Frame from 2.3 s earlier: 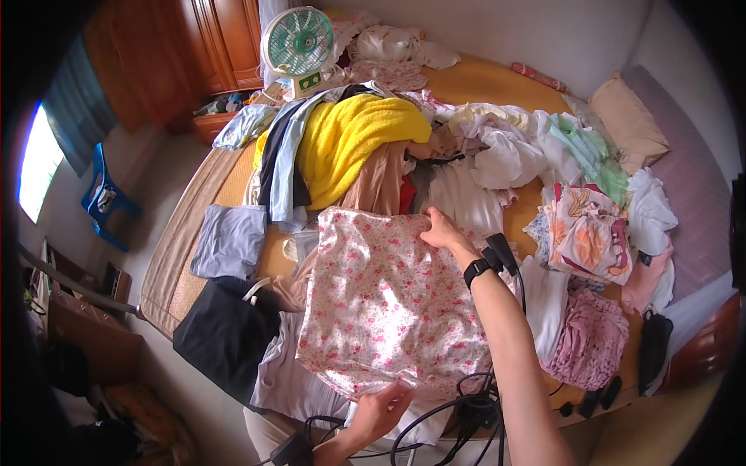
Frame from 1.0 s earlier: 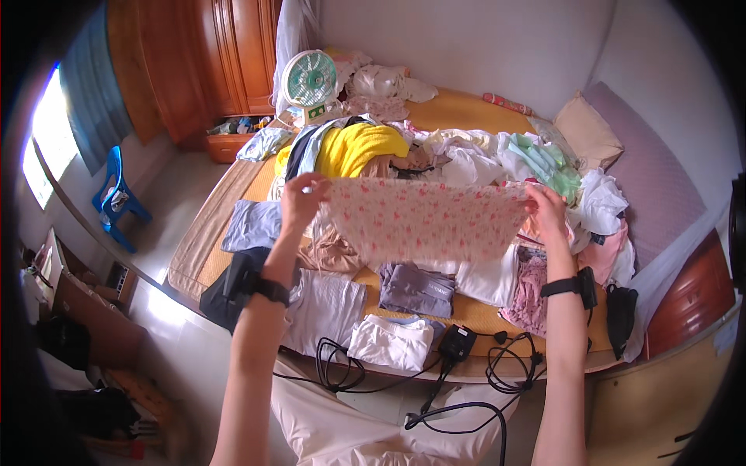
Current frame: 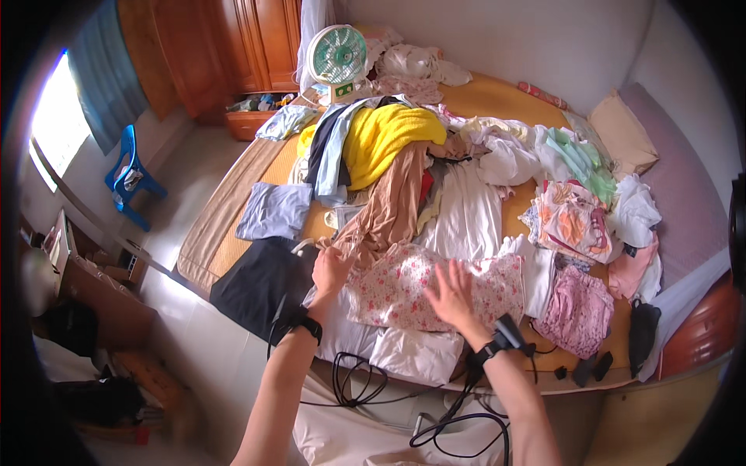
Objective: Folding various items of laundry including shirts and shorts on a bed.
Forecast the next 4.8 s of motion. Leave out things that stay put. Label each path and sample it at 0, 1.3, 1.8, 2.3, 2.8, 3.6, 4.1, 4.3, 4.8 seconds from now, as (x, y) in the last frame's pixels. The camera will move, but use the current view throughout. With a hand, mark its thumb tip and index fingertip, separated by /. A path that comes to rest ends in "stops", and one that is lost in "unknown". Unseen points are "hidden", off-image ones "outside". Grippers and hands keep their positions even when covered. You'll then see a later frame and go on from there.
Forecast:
white satin garment with small pink flowers: (425, 289) (451, 290) (471, 289) (473, 291) (498, 290) (499, 294) (500, 294) (501, 292) (544, 270)
left hand: (349, 260)/(339, 257) (368, 292)/(357, 288) (423, 290)/(419, 284) (411, 290)/(396, 286) (456, 297)/(457, 283) (480, 272)/(466, 271) (486, 262)/(479, 262) (485, 257)/(480, 256) (500, 262)/(500, 261)
right hand: (428, 290)/(441, 264) (416, 298)/(416, 282) (420, 271)/(414, 278) (445, 293)/(459, 280) (457, 271)/(446, 285) (509, 300)/(514, 303) (494, 321)/(501, 321) (499, 323)/(502, 322) (569, 265)/(576, 255)

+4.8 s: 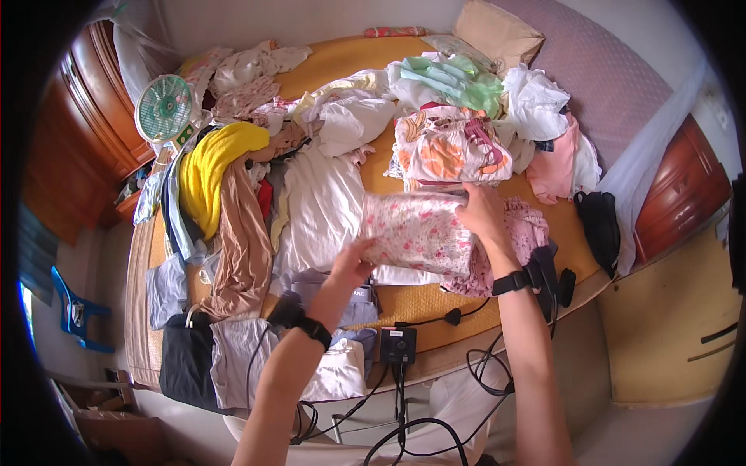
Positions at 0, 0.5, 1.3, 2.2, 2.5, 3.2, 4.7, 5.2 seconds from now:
pink densely floral pants: (247, 97) (247, 97) (247, 97) (247, 97) (247, 97) (258, 80) (257, 152) (219, 187)
left hand: (373, 240)/(376, 237) (368, 252)/(368, 235) (374, 267)/(373, 243) (287, 252)/(276, 237) (293, 257)/(282, 242) (248, 218)/(241, 213) (53, 269)/(73, 241) unknown
right hand: (460, 206)/(464, 189) (445, 265)/(433, 244) (395, 251)/(404, 222) (272, 128)/(276, 128) (262, 122)/(267, 123) (197, 33)/(204, 29) unknown

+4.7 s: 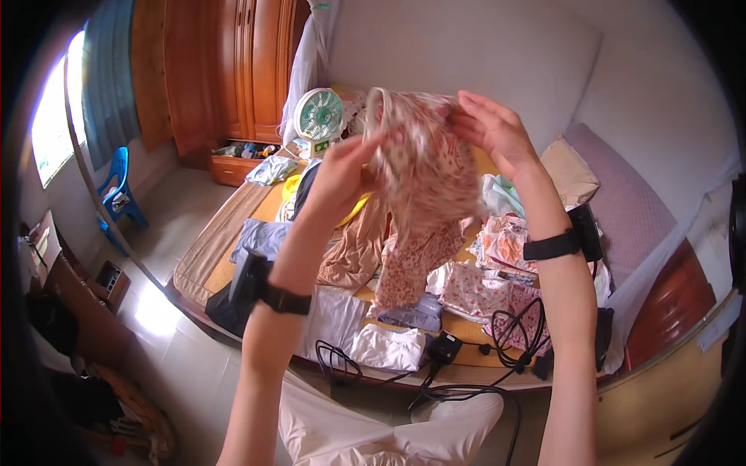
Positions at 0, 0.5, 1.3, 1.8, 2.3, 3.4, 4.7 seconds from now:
pink densely floral pants: (422, 192) (389, 197) (412, 174) (397, 208) (352, 300) (354, 303) (339, 297)
left hand: (393, 157)/(396, 159) (408, 77)/(413, 84) (403, 302)/(393, 264) (275, 236)/(282, 220) (272, 306)/(273, 296) (256, 298)/(251, 293) (405, 293)/(401, 290)
right hand: (470, 100)/(463, 98) (419, 99)/(428, 84) (443, 44)/(427, 44) (498, 175)/(483, 169) (453, 314)/(457, 318) (439, 325)/(439, 325) (437, 291)/(436, 283)

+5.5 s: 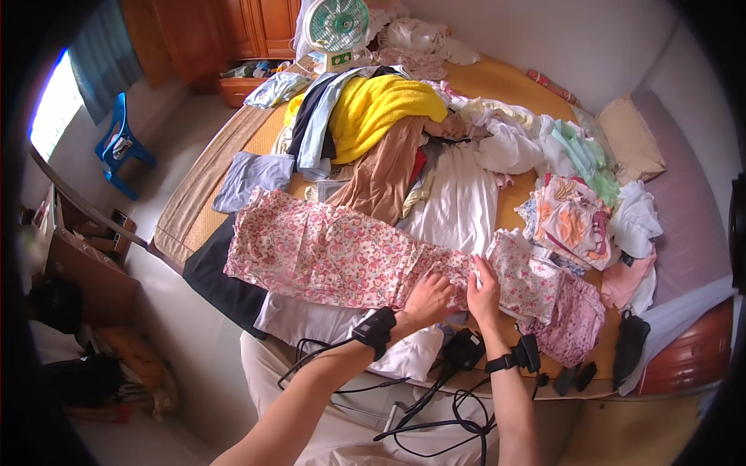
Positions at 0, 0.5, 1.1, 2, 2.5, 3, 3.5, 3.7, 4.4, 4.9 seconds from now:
pink densely floral pants: (347, 256) (340, 254) (316, 246) (314, 249) (304, 247) (300, 250) (297, 246) (299, 247) (297, 241) (341, 240)
left hand: (453, 309)/(450, 288) (449, 279)/(446, 275) (349, 255)/(348, 252) (340, 260)/(337, 241) (393, 266)/(389, 252) (268, 249)/(269, 241) (273, 247)/(268, 229) (273, 242)/(261, 223) (274, 249)/(268, 235) (257, 223)/(249, 210)
right hand: (472, 274)/(475, 257) (484, 283)/(488, 267) (376, 287)/(377, 259) (404, 268)/(412, 274) (388, 249)/(392, 260) (338, 258)/(341, 242) (315, 262)/(324, 239) (329, 259)/(349, 254) (306, 237)/(304, 238) (350, 229)/(348, 235)

